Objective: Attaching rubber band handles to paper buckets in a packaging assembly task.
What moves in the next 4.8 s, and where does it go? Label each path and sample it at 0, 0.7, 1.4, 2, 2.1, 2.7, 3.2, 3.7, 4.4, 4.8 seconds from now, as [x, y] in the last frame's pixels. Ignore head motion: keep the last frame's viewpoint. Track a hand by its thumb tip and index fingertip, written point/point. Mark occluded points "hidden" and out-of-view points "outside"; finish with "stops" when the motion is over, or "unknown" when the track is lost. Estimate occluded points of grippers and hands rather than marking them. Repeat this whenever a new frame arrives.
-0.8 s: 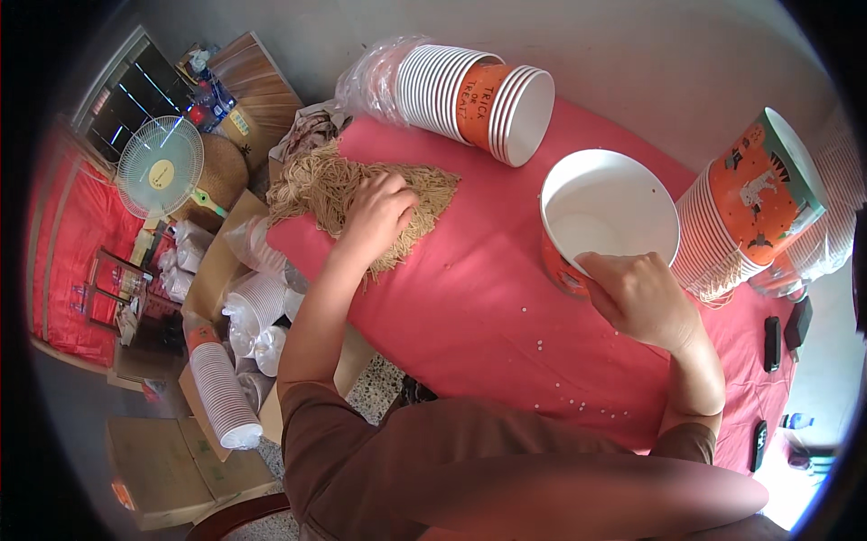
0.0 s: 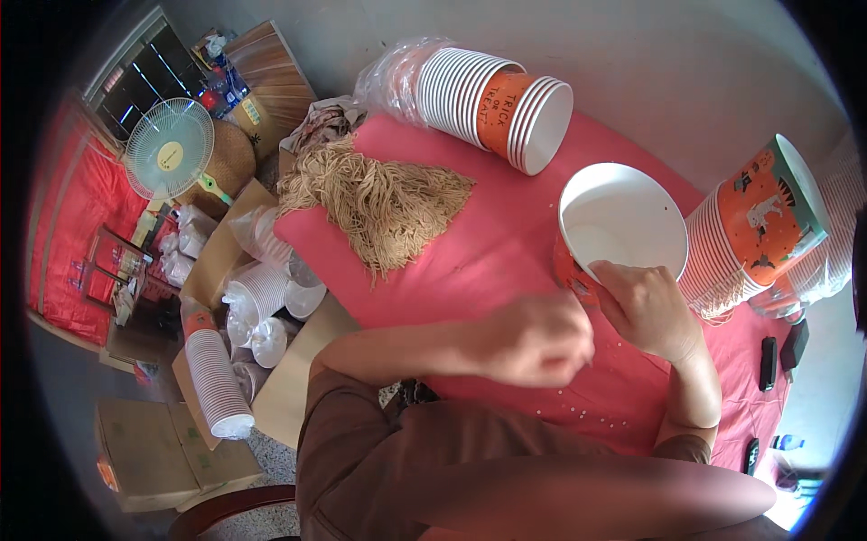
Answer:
tan handle cord: hidden [559, 248] [559, 242] [559, 243] [564, 241] [652, 268] [630, 274] [628, 260] [620, 216] [598, 235]
left hand: [571, 354]/[570, 352] [555, 250]/[552, 247] [561, 245]/[554, 240] [567, 248]/[559, 231] [562, 251]/[555, 227] [546, 246]/[550, 243] [531, 235]/[552, 219] [558, 210]/[559, 208] [580, 243]/[579, 239] [567, 222]/[572, 220]
right hand: [607, 291]/[600, 277] [615, 263]/[615, 244] [597, 243]/[595, 232] [599, 237]/[597, 230] [629, 226]/[627, 217] unknown

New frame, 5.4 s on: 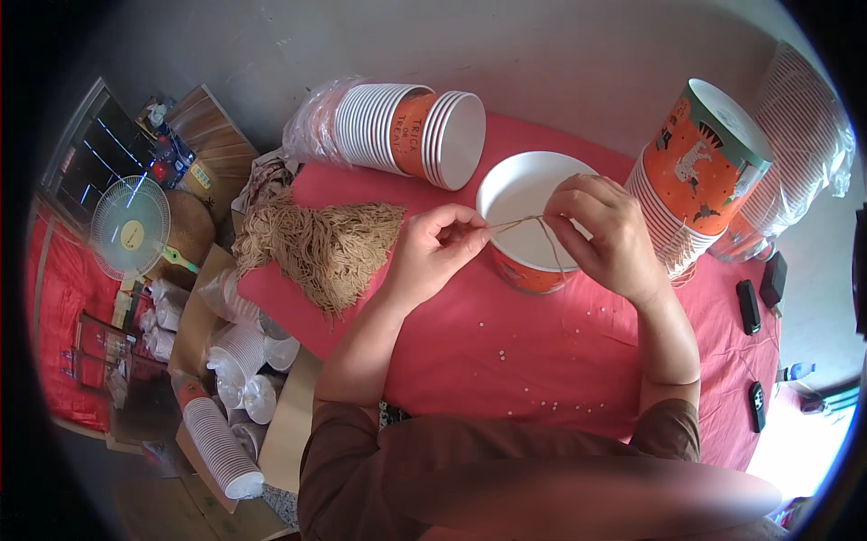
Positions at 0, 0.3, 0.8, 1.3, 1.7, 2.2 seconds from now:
tan handle cord: [539, 220] [525, 251] [518, 270] [512, 275] [513, 278] [522, 294]
left hand: [482, 239]/[484, 226] [492, 238]/[495, 232] [496, 244]/[500, 236] [503, 250]/[500, 245] [503, 250]/[500, 243] [485, 242]/[487, 234]
right hand: [551, 226]/[554, 213] [537, 241]/[538, 230] [522, 248]/[521, 234] [519, 247]/[520, 241] [516, 248]/[521, 249] [501, 258]/[511, 240]

